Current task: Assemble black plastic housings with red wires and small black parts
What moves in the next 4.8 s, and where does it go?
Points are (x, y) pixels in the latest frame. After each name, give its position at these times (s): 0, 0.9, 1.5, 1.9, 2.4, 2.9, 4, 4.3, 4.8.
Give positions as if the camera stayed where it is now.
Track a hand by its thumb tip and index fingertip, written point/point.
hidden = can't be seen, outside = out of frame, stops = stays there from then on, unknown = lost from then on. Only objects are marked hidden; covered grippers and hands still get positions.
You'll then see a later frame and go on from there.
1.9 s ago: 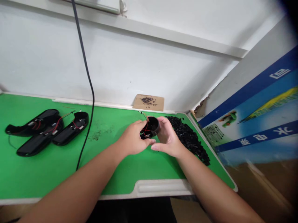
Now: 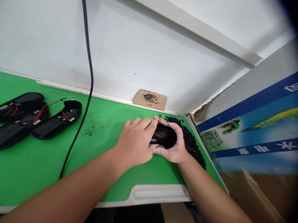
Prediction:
black plastic housing with red wires: (162, 136) (163, 132) (155, 128) (155, 129) (159, 130) (163, 131) (164, 135) (153, 123) (153, 127)
left hand: (155, 145)/(156, 123) (160, 145)/(156, 125) (162, 137)/(160, 138) (164, 139)/(161, 139) (160, 142)/(157, 125) (161, 146)/(158, 126) (161, 147)/(157, 126) (149, 133)/(146, 114) (151, 132)/(153, 120)
right hand: (153, 154)/(165, 125) (158, 156)/(166, 118) (159, 140)/(154, 120) (160, 141)/(155, 121) (162, 145)/(163, 117) (172, 141)/(166, 118) (170, 144)/(163, 120) (154, 134)/(152, 130) (155, 133)/(155, 139)

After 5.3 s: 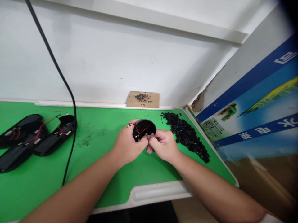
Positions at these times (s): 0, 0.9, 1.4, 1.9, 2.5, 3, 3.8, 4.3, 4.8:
black plastic housing with red wires: (144, 131) (144, 131) (133, 129) (125, 123) (117, 119) (71, 150) (62, 153) (68, 156) (89, 134)
black plastic housing with red wires: (19, 130) (19, 130) (19, 130) (19, 130) (19, 130) (19, 130) (19, 130) (29, 134) (17, 133)
left hand: (145, 136)/(144, 125) (144, 136)/(142, 125) (145, 134)/(133, 120) (139, 125)/(131, 117) (127, 125)/(117, 117) (75, 167)/(65, 153) outside (15, 143)/outside outside
right hand: (146, 138)/(149, 145) (145, 137)/(148, 145) (148, 126)/(144, 134) (147, 116)/(143, 121) (160, 116)/(155, 120) (156, 118)/(154, 122) (157, 121)/(156, 125) (53, 161)/(83, 139) (81, 127)/(81, 132)

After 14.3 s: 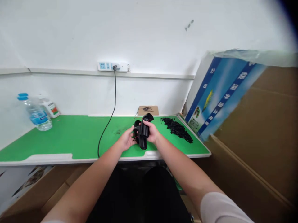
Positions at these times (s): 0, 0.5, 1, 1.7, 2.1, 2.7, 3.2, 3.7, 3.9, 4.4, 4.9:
black plastic housing with red wires: (137, 131) (130, 124) (123, 123) (118, 119) (113, 119) (112, 121) (110, 120) (116, 121) (124, 123) (149, 135) (151, 134)
black plastic housing with red wires: (146, 125) (154, 120) (151, 122) (134, 119) (136, 122) (141, 129) (128, 137) (130, 129) stops
black plastic housing with red wires: (143, 141) (148, 129) (145, 130) (142, 130) (140, 127) (137, 124) stops
left hand: (134, 126)/(138, 129) (131, 122)/(131, 121) (122, 121)/(125, 120) (118, 119)/(119, 116) (113, 118)/(114, 116) (111, 119)/(112, 117) (110, 119)/(111, 117) (116, 120)/(119, 118) (125, 122)/(126, 120) (154, 133)/(150, 129) (155, 137)/(154, 129)
right hand: (144, 121)/(141, 124) (153, 115)/(148, 118) (147, 119)/(148, 120) (133, 123)/(135, 122) unknown

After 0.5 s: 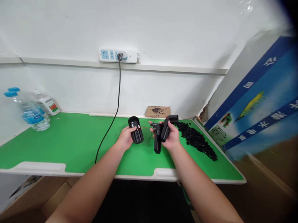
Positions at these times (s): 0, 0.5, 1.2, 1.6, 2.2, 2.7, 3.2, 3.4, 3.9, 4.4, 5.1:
black plastic housing with red wires: (136, 129) (127, 127) (121, 122) (115, 121) (114, 124) (112, 123) (119, 127) (128, 130) (161, 153) (163, 148) (161, 152)
black plastic housing with red wires: (167, 127) (162, 129) (140, 123) (144, 128) (151, 141) (132, 145) (136, 138) stops
black plastic housing with red wires: (157, 138) (154, 138) (150, 136) (148, 133) (144, 129) stops
left hand: (137, 127)/(137, 126) (126, 125)/(130, 123) (121, 122)/(123, 119) (115, 120)/(117, 118) (113, 122)/(114, 120) (111, 122)/(113, 120) (118, 126)/(122, 123) (129, 129)/(130, 126) (169, 151)/(163, 143) (169, 153)/(168, 141) (167, 156)/(160, 136)
right hand: (166, 121)/(159, 124) (157, 126)/(159, 126) (139, 128)/(142, 126) unknown

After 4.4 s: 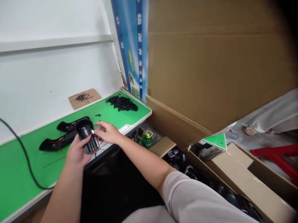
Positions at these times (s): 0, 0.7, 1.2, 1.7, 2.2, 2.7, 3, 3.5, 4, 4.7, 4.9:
black plastic housing with red wires: (88, 136) (90, 141) (89, 141) (90, 144) (87, 143) (87, 145) (88, 145) (89, 144) (90, 145) (85, 147) (85, 146)
left hand: (92, 138)/(89, 128) (93, 140)/(82, 129) (93, 139)/(85, 130) (93, 142)/(83, 131) (94, 145)/(78, 132) (92, 146)/(79, 132) (94, 145)/(80, 132) (87, 147)/(81, 132) (88, 146)/(83, 132) (86, 142)/(81, 134) (86, 141)/(78, 134)
right hand: (92, 132)/(92, 126) (95, 133)/(94, 131) (94, 133)/(95, 132) (96, 132)/(97, 133) (95, 139)/(97, 137) (95, 141)/(92, 138) (96, 139)/(94, 139) (95, 141)/(93, 144) (87, 135)/(86, 136) (90, 125)/(93, 127) (89, 125)/(93, 128)

